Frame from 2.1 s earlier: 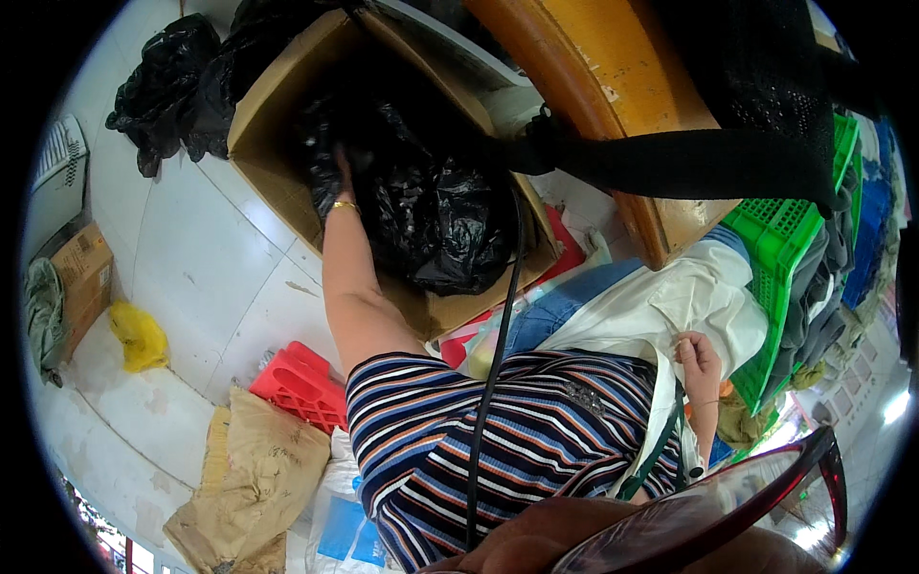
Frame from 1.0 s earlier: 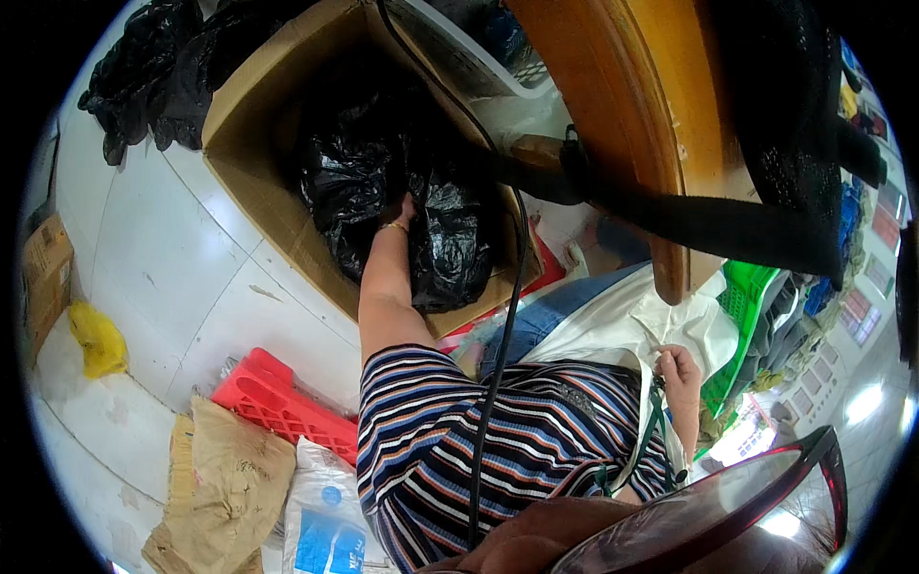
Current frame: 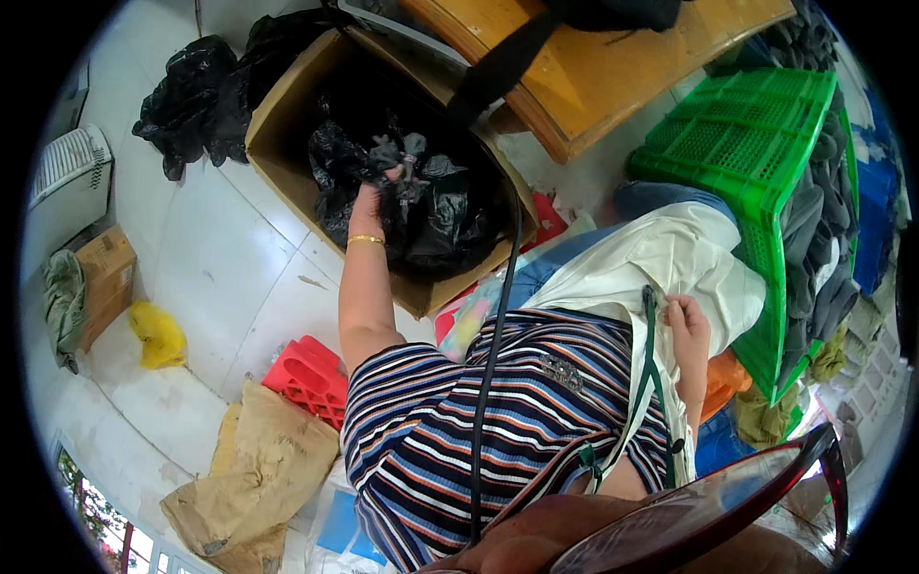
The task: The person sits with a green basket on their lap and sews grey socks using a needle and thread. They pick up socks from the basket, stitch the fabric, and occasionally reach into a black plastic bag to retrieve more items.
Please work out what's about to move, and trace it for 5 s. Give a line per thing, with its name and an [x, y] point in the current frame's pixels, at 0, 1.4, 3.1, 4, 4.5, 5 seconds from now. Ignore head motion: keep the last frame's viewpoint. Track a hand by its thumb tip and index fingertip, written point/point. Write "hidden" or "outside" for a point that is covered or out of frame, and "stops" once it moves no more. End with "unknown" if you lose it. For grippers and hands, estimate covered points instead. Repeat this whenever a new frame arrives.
black plastic bag: [399, 189] [508, 233] [380, 186] [522, 175] stops
bunch of grey fabric bows: [404, 161] [585, 231] [683, 311] [715, 341] [707, 321] [707, 321]
sewing needle with thread: hidden [689, 270] hidden hidden hidden [693, 322]
left hand: [397, 167]/[404, 161] [575, 243]/[594, 214] [339, 240]/[338, 237] [691, 313]/[689, 304] [684, 322]/[687, 315] [678, 310]/[691, 311]
right hand: [672, 305]/[668, 300] [692, 276]/[690, 272] [702, 304]/[710, 304] [707, 344]/[715, 338] [707, 324]/[702, 320] [693, 331]/[689, 326]

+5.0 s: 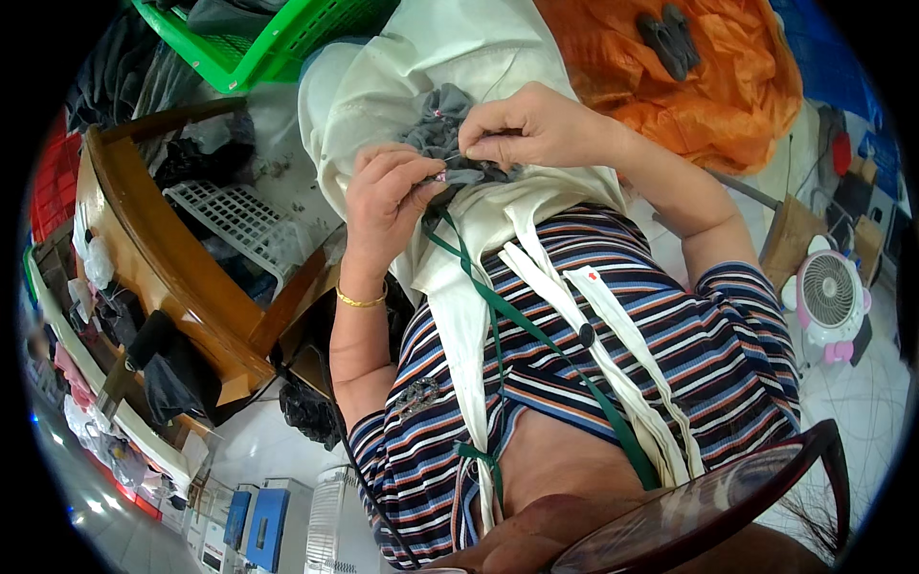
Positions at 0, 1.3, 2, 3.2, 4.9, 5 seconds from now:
grey fabric bow: [448, 175] [453, 209] [463, 217] [405, 128] [415, 74] [368, 57]
sewing needle with thread: [462, 155] [449, 198] [455, 207] [549, 7] hidden hidden
left hand: [439, 185]/[437, 166] [443, 215]/[437, 201] [456, 217]/[453, 200] [419, 120]/[413, 117] [374, 233]/[381, 214] [387, 193]/[385, 178]
right hand: [478, 156]/[475, 155] [466, 199]/[460, 198] [463, 211]/[442, 183] outside/[555, 4] [440, 58]/[429, 68] [393, 49]/[386, 55]

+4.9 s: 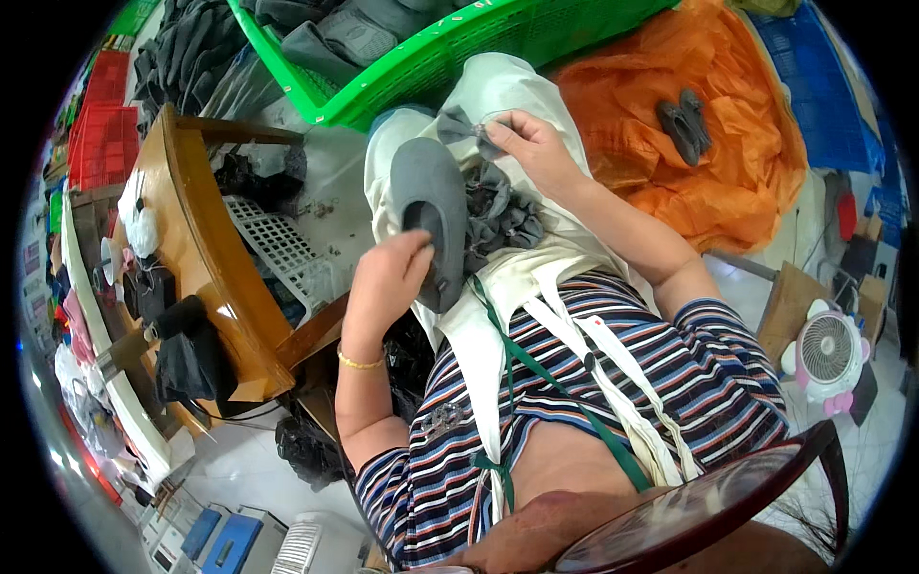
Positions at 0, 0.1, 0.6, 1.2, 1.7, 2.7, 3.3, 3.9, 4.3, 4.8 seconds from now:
grey fabric bow: [471, 132] [437, 113] [397, 128] [419, 240] [418, 247] [425, 246] [425, 244] [426, 246] [431, 246] [438, 228]
grey fabric slipper: [431, 218] [432, 215] [407, 216] [419, 234] [421, 237] [423, 235] [423, 233] [424, 234] [423, 235] [404, 245]
sewing needle with thread: hidden hidden hidden [460, 196] [523, 169] [436, 225] [436, 224] [433, 223] [435, 221] [456, 193]
left hand: [421, 255]/[428, 242] [436, 224]/[435, 214] [393, 204]/[406, 190] [415, 225]/[420, 213] [410, 234]/[415, 221] [417, 231]/[427, 226] [420, 230]/[427, 226] [419, 231]/[425, 226] [432, 237]/[438, 229] [460, 223]/[459, 207]
right hand: [491, 122]/[481, 129] [457, 110]/[450, 114] [420, 129]/[417, 131] [470, 196]/[461, 195] [528, 168]/[516, 170] [454, 228]/[448, 225] [450, 229]/[445, 225] [443, 230]/[443, 223] [441, 223]/[443, 213] [448, 211]/[452, 205]

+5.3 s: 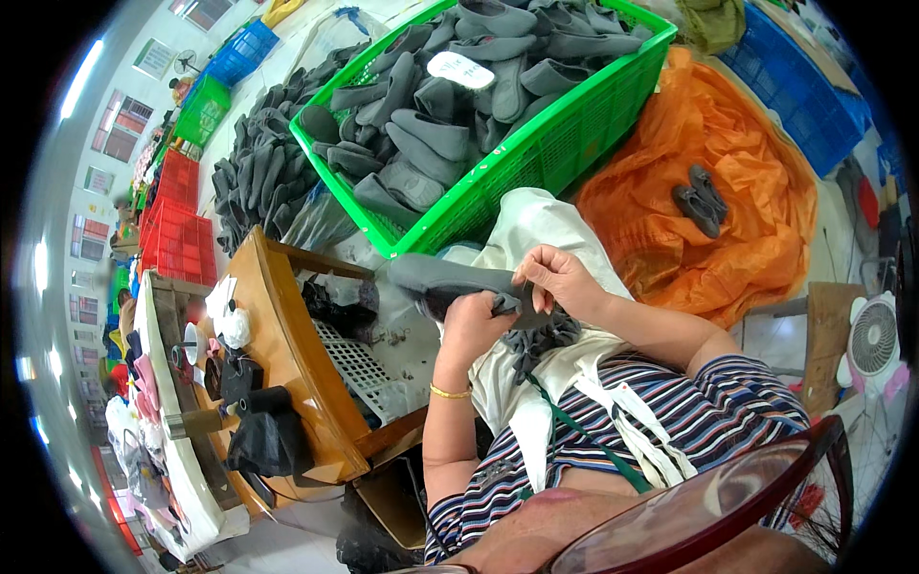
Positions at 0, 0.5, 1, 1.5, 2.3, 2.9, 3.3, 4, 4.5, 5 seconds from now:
grey fabric bow: [500, 303] [525, 316] [517, 325] [519, 323] [517, 325] [523, 326] [529, 326] stops
grey fabric slipper: [454, 283] [510, 297] [514, 298] [510, 298] [505, 296] stops
sewing needle with thread: [515, 281] [584, 216] [583, 221] [530, 318] [527, 324] [535, 324] [538, 326] hidden hidden hidden
left hand: [513, 315]/[500, 313] [534, 328]/[522, 315] [527, 334]/[517, 326] [512, 327]/[521, 328] [510, 328]/[521, 327] [511, 329]/[516, 323] [520, 331]/[521, 325] [533, 332]/[533, 325] stops
right hand: [526, 266]/[524, 274] [587, 219]/[596, 231] [591, 231]/[587, 230] [544, 317]/[537, 317] [541, 326]/[533, 324] [544, 329]/[539, 328] [544, 330]/[542, 332] [543, 327]/[540, 330] [551, 329]/[543, 330] [542, 333]/[537, 323]

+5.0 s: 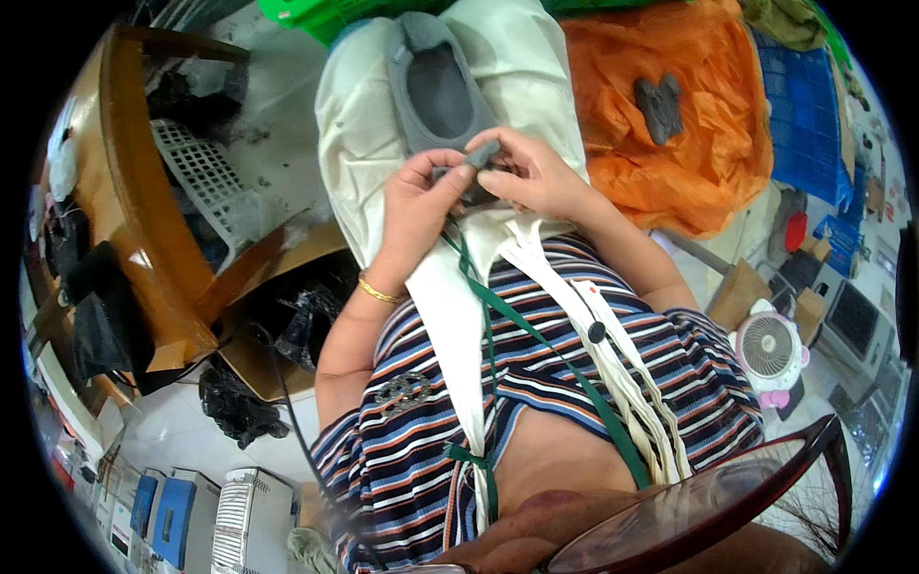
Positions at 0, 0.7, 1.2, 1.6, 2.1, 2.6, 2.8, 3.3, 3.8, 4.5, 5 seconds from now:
grey fabric bow: [471, 162] [469, 160] [454, 166] [437, 175] [449, 208] [452, 197] [456, 194] [454, 193] [457, 195] [453, 192] [451, 189]
grey fabric slipper: [441, 98] [440, 99] [436, 117] [432, 117] [443, 125] [441, 125] [439, 123] [437, 121] [438, 124] [422, 117] [424, 133]
sewing needle with thread: hidden hidden hidden hidden [503, 140] [484, 153] [459, 174] [455, 176] [453, 178] hidden hidden
left hand: [467, 171]/[467, 163] [467, 169]/[462, 165] [448, 171]/[444, 163] [445, 176]/[445, 167] [445, 209]/[449, 198] [439, 206]/[440, 195] [442, 207]/[444, 196] [442, 206]/[443, 197] [434, 212]/[447, 198] [440, 212]/[448, 196] [428, 201]/[431, 189]
right hand: [480, 176]/[472, 157] [478, 130]/[475, 121] [464, 138]/[461, 142] [451, 172]/[457, 169] [515, 140]/[512, 154] [501, 155]/[492, 159] [476, 180]/[470, 176] [475, 178]/[468, 177] [465, 177]/[460, 171] [434, 175]/[433, 166] [426, 123]/[432, 138]

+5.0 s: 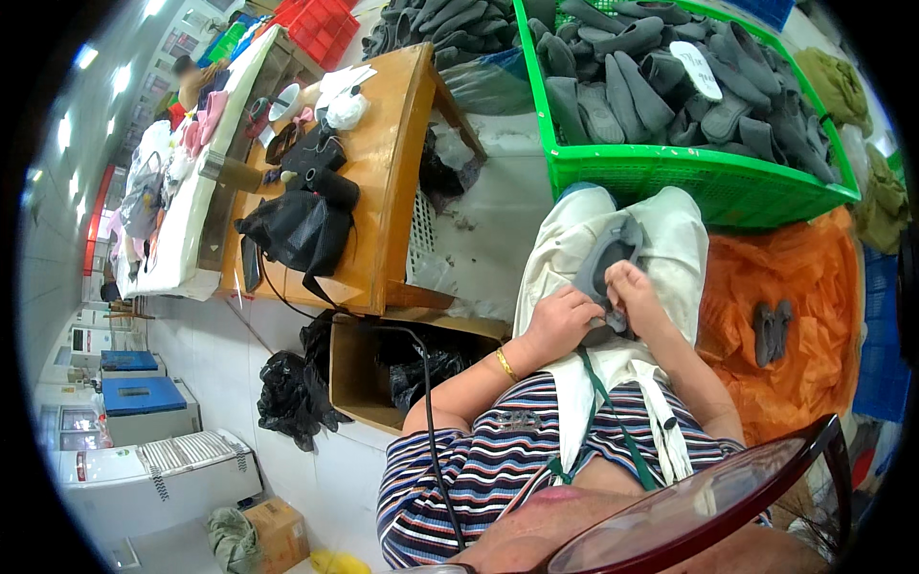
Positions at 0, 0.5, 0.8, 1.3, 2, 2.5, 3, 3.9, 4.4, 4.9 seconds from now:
grey fabric bow: [609, 317] [599, 321] [596, 316] [593, 320] [591, 319] [585, 317] [588, 319] [593, 317] stops
sewing needle with thread: hidden [651, 243] [606, 297] [602, 315] [597, 313] [595, 309] [593, 302] [603, 265] [604, 240] [645, 224]
left hand: [591, 320]/[598, 310] [592, 321]/[598, 312] [588, 321]/[590, 308] [575, 323]/[588, 312] [572, 324]/[590, 314] [574, 322]/[581, 310] [576, 323]/[588, 312] [579, 320]/[587, 309] [580, 316]/[589, 308] [576, 316]/[564, 305]
right hand: [611, 268]/[610, 281] [658, 247]/[648, 249] [614, 301]/[609, 300] [613, 324]/[609, 318] [606, 333]/[609, 325] [598, 322]/[605, 316] [599, 304]/[603, 306] [607, 261]/[602, 267] [607, 236]/[600, 245] [653, 225]/[638, 226]

